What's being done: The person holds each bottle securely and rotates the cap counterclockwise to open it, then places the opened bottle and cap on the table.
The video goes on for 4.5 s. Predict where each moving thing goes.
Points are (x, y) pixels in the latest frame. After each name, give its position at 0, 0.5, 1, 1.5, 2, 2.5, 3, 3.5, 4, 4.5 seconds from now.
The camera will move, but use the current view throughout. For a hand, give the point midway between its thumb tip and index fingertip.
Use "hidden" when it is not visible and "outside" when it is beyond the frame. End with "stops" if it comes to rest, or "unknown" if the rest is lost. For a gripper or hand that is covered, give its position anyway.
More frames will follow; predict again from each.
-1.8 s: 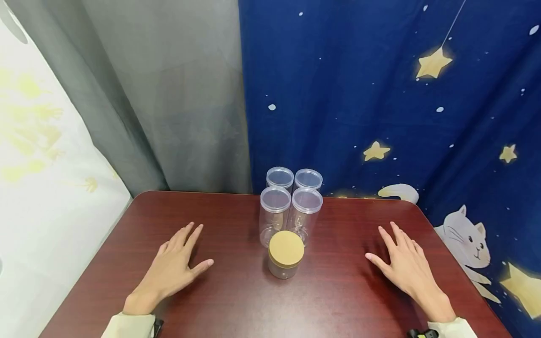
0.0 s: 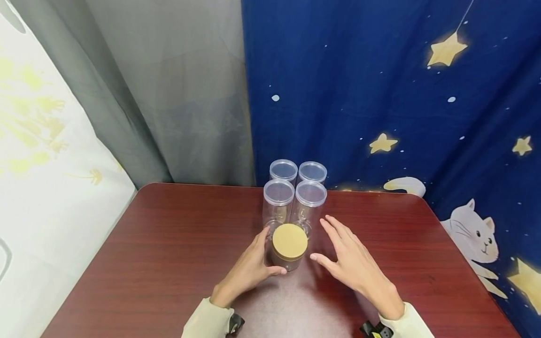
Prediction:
right hand: (313, 238) (300, 240) (287, 245) (280, 246) (277, 241) (273, 239) (273, 242) (274, 248) (276, 247) (276, 239)

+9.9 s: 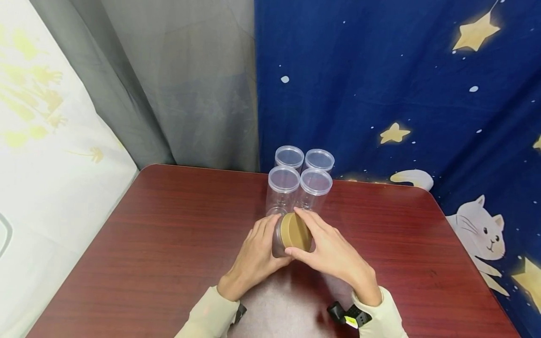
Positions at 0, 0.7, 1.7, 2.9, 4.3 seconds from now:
short clear plastic jar: (284, 238) (283, 237) (283, 235) (280, 231) (271, 224)
left hand: (282, 236) (282, 236) (281, 235) (278, 231) (266, 226)

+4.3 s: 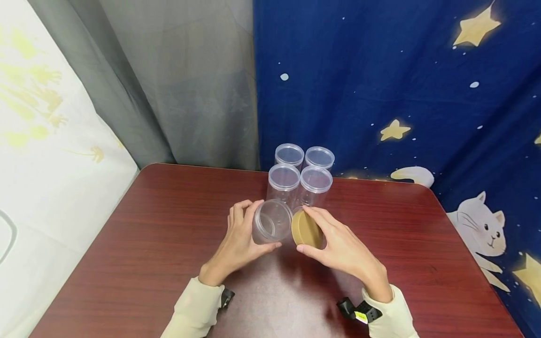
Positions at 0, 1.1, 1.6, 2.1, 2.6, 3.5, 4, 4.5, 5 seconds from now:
gold screw lid: (307, 230) (317, 234) (322, 237) (325, 240) (328, 243) (337, 246) stops
short clear plastic jar: (271, 223) (250, 210) (238, 201) (231, 194) (230, 192) (228, 193) stops
left hand: (266, 224) (245, 213) (233, 202) (225, 195) (224, 192) (221, 192) stops
right hand: (295, 228) (306, 231) (309, 233) (314, 236) (317, 238) (324, 244) (328, 245) (327, 245) (330, 248)

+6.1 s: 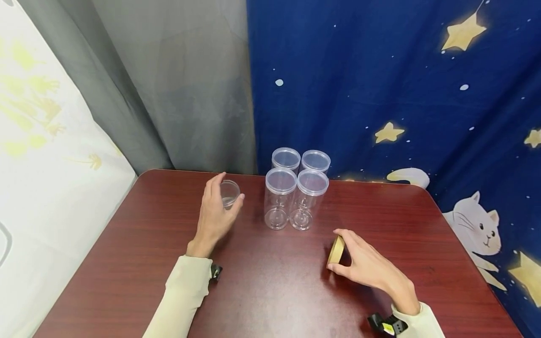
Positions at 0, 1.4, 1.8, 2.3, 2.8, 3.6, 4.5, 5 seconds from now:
tall clear jar with clear lid: (279, 198) (279, 198) (279, 198) (279, 198) (279, 198) (278, 199) (274, 207) (283, 223)
left hand: (228, 185) (270, 203) (270, 203) (273, 204) (272, 202) (272, 203) (264, 212) (272, 227)
right hand: (328, 250) (332, 254) (334, 259) (336, 261) (334, 260) (332, 263) (326, 238) (314, 228)

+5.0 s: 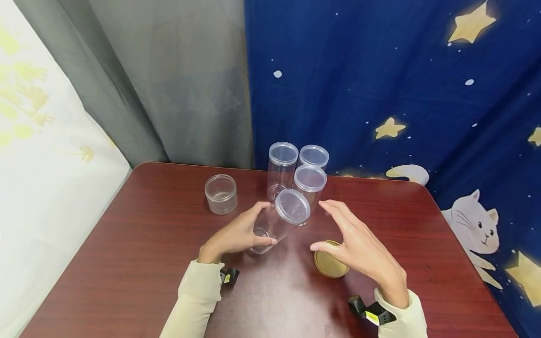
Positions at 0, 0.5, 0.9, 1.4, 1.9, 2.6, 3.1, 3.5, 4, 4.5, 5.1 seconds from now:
tall clear jar with clear lid: (279, 221) (290, 229) (295, 229) (294, 228) (292, 229) stops
left hand: (268, 224) (279, 233) (286, 232) (288, 230) (286, 232) stops
right hand: (311, 226) (301, 222) (300, 219) (303, 218) (300, 224) (299, 227) (300, 230) (302, 224) (305, 222) (300, 226) (300, 227)

